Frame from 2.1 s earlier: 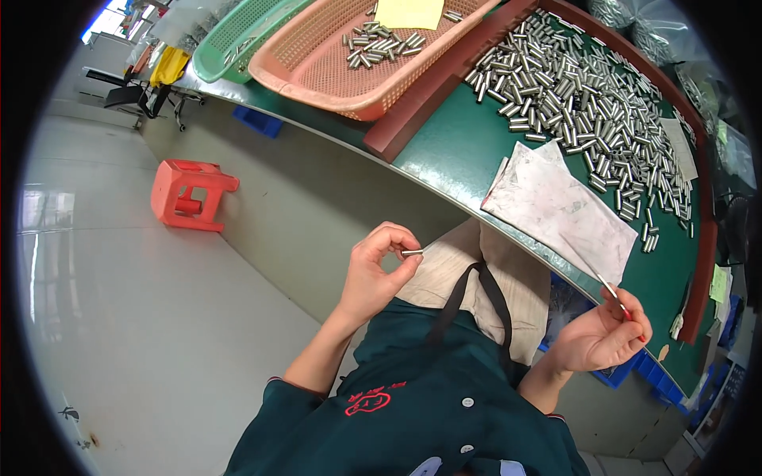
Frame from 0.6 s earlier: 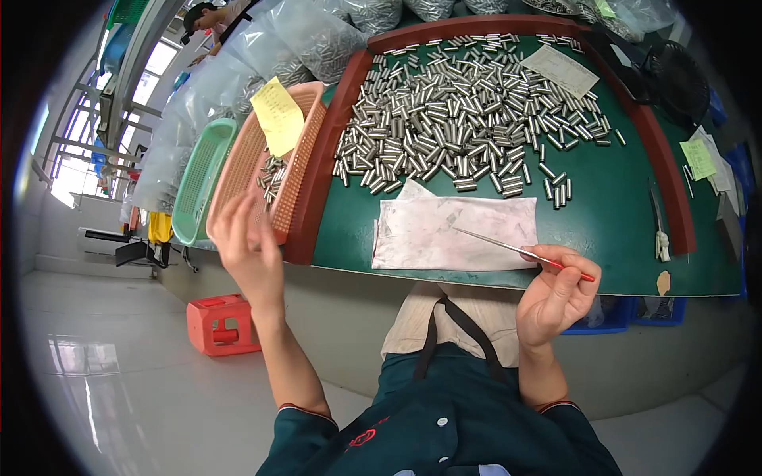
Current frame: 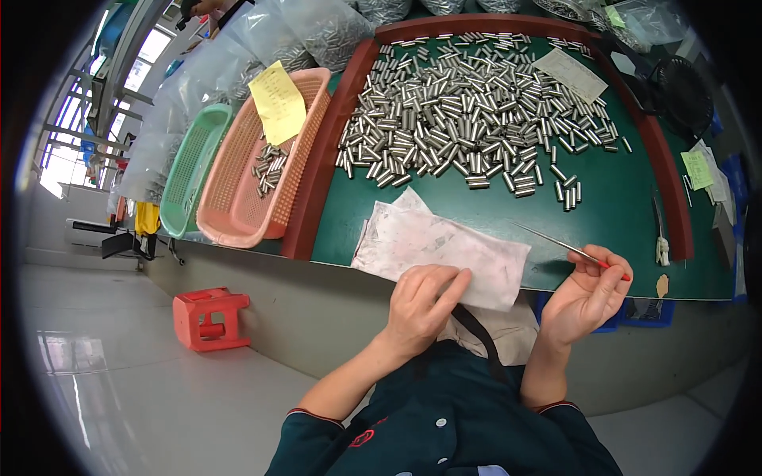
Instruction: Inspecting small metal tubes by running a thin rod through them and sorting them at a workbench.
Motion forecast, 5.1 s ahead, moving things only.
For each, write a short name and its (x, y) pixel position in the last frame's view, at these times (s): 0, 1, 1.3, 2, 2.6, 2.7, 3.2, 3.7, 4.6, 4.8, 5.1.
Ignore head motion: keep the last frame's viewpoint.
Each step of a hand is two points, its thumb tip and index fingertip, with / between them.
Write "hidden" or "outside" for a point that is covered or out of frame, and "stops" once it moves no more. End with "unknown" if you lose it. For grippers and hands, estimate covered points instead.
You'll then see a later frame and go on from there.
thin metal rod with red handle: (575, 250) (575, 235) (581, 241) (557, 254) (541, 246) (541, 248) (543, 250) (455, 314) (340, 328) (344, 334) (354, 328)
stained white folded cloth: (441, 250) (284, 311) (275, 291) (467, 236) (471, 234) (471, 234) (467, 228) stops
small metal tube: hidden hidden hidden hidden hidden hidden hidden (337, 292) (344, 316) (340, 316) (340, 320)
left hand: (443, 299)/(464, 276) (273, 316)/(274, 313) (254, 306)/(244, 298) (495, 305)/(482, 250) (442, 231)/(442, 212) (446, 209)/(449, 195) (478, 195)/(486, 184) (328, 297)/(326, 297) (337, 322)/(343, 318) stops
right hand: (621, 273)/(609, 257) (622, 256)/(608, 240) (625, 259)/(612, 244) (602, 271)/(593, 259) (568, 253)/(565, 247) (567, 254)/(564, 248) (566, 257)/(564, 251) (490, 339)/(491, 322) (355, 348)/(355, 338) (353, 351)/(354, 340) (361, 339)/(362, 329)

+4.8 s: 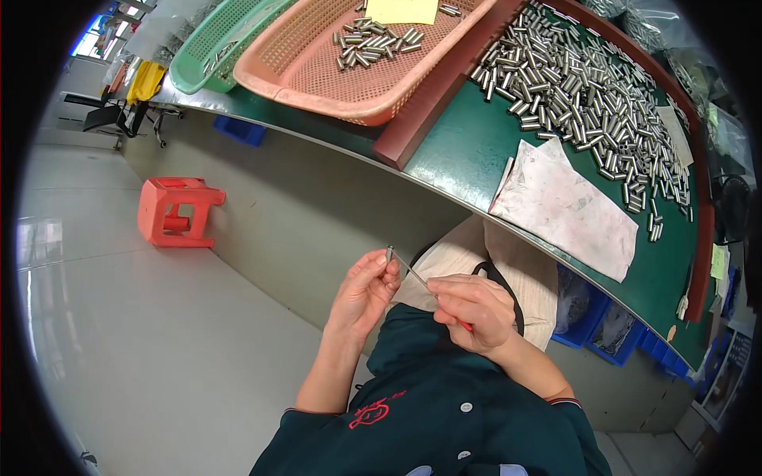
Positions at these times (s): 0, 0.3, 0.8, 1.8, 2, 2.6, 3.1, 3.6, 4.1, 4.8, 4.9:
thin metal rod with red handle: (426, 286) (438, 280) (431, 295) (412, 282) (405, 280) (397, 292) (400, 291) (410, 285) (404, 294) (415, 282) (417, 284)
small metal tube: (389, 253) (388, 258) (374, 269) (380, 255) (370, 251) (361, 248) (364, 247) (360, 244) (347, 239) (369, 247) (373, 249)
left hand: (378, 260)/(385, 256) (381, 262)/(390, 257) (362, 272)/(376, 267) (376, 264)/(376, 255) (368, 261)/(367, 251) (360, 257)/(359, 248) (367, 256)/(361, 246) (360, 252)/(357, 243) (348, 249)/(346, 241) (367, 256)/(368, 248) (370, 257)/(369, 248)
right hand: (432, 309)/(443, 297) (441, 295)/(452, 284) (449, 319)/(459, 299) (422, 309)/(430, 299) (421, 306)/(421, 297) (413, 326)/(410, 316) (412, 322)/(411, 312) (417, 318)/(419, 305) (421, 315)/(419, 307) (423, 305)/(431, 296) (422, 305)/(429, 297)

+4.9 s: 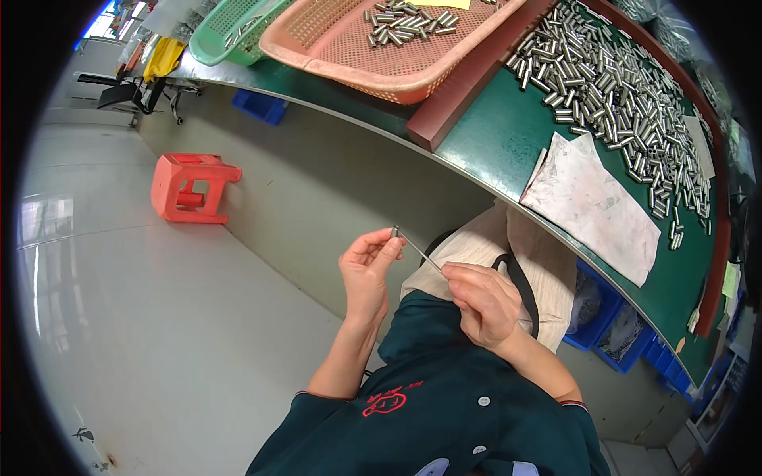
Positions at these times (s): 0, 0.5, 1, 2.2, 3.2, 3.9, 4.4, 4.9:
thin metal rod with red handle: (441, 270) (432, 280) (441, 273) (441, 278) (453, 268) (450, 282) (449, 267) (501, 271)
small metal tube: (395, 232) (369, 217) (392, 231) (390, 233) (394, 239) (400, 240) (379, 232) (390, 223)
left hand: (392, 240)/(391, 231) (368, 228)/(367, 219) (388, 239)/(387, 229) (386, 241)/(384, 231) (385, 243)/(390, 234) (389, 242)/(399, 238) (366, 234)/(375, 231) (385, 224)/(387, 215)
right hand: (445, 293)/(453, 285) (438, 310)/(447, 296) (447, 298)/(456, 288) (448, 301)/(456, 289) (466, 282)/(472, 278) (449, 304)/(464, 291) (460, 287)/(465, 282) (531, 302)/(537, 292)

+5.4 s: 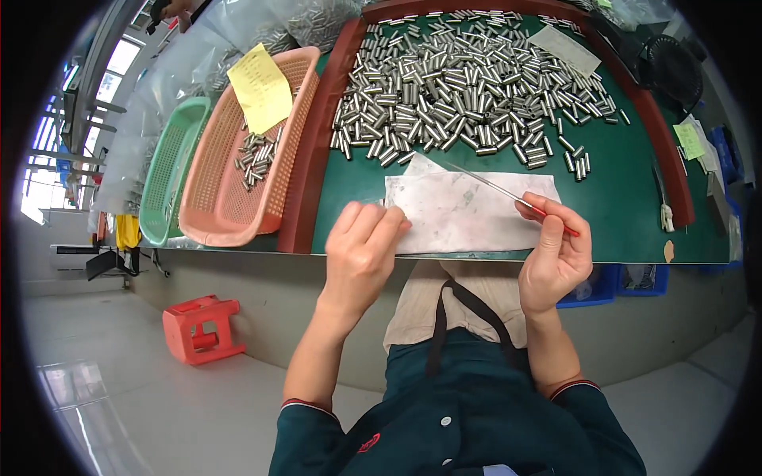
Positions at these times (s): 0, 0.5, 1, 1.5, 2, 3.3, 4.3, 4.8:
thin metal rod with red handle: (516, 198) (516, 195) (517, 193) (518, 179) hidden (389, 316) (480, 260) (524, 206)
small metal tube: (354, 286) (406, 246) (327, 298) (339, 313) (350, 315) (362, 311) (348, 308) (355, 296)
left hand: (400, 223)/(398, 214) (403, 245)/(394, 240) (310, 294)/(330, 295) (325, 308)/(341, 315) (333, 308)/(353, 318) (348, 311)/(359, 310) (356, 308)/(354, 298) (369, 293)/(362, 285)

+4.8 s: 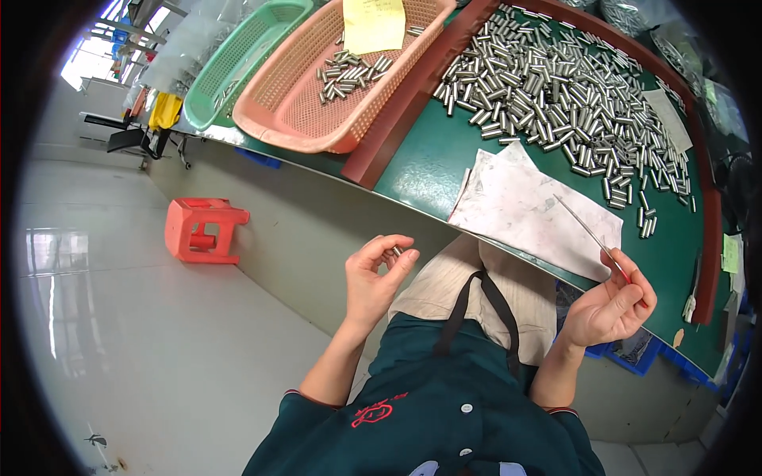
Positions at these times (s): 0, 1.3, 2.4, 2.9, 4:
thin metal rod with red handle: (595, 238) hidden (449, 283) (443, 283) (562, 278)
small metal tube: (396, 251) (402, 260) (385, 263) (389, 264) hidden
left hand: (412, 254)/(408, 243) (407, 269)/(404, 253) (392, 271)/(386, 257) (396, 272)/(391, 259) (296, 158)/(298, 132)

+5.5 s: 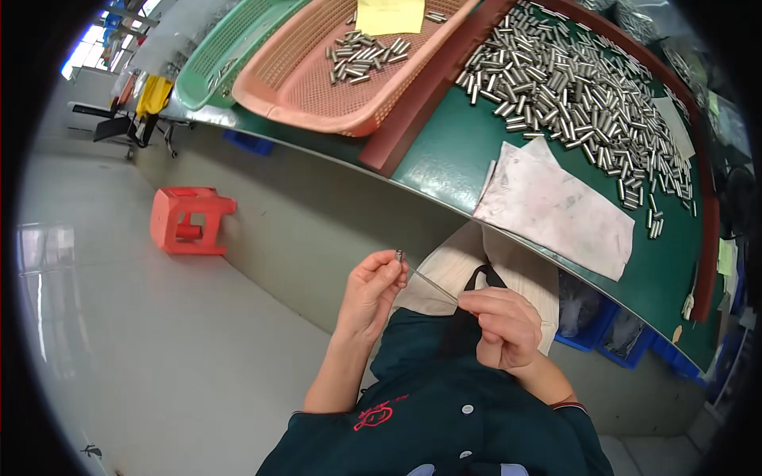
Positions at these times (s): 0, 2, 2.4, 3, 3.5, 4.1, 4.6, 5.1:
thin metal rod with red handle: (456, 299) (410, 289) (414, 287) (423, 290) (405, 280) (441, 295) (436, 299) (416, 296)
small metal tube: (399, 256) (367, 251) (377, 257) (384, 263) (374, 254) (361, 248) (391, 257) (385, 251)
left hand: (392, 264)/(395, 256) (363, 259)/(365, 252) (367, 260)/(378, 255) (375, 263)/(386, 259) (368, 263)/(376, 260) (360, 257)/(361, 249) (389, 267)/(383, 258) (388, 261)/(381, 255)
right hand: (477, 324)/(484, 316) (424, 312)/(426, 305) (427, 307)/(430, 301) (431, 308)/(438, 297) (426, 305)/(423, 295) (460, 341)/(465, 313) (443, 336)/(450, 314) (415, 339)/(424, 321)

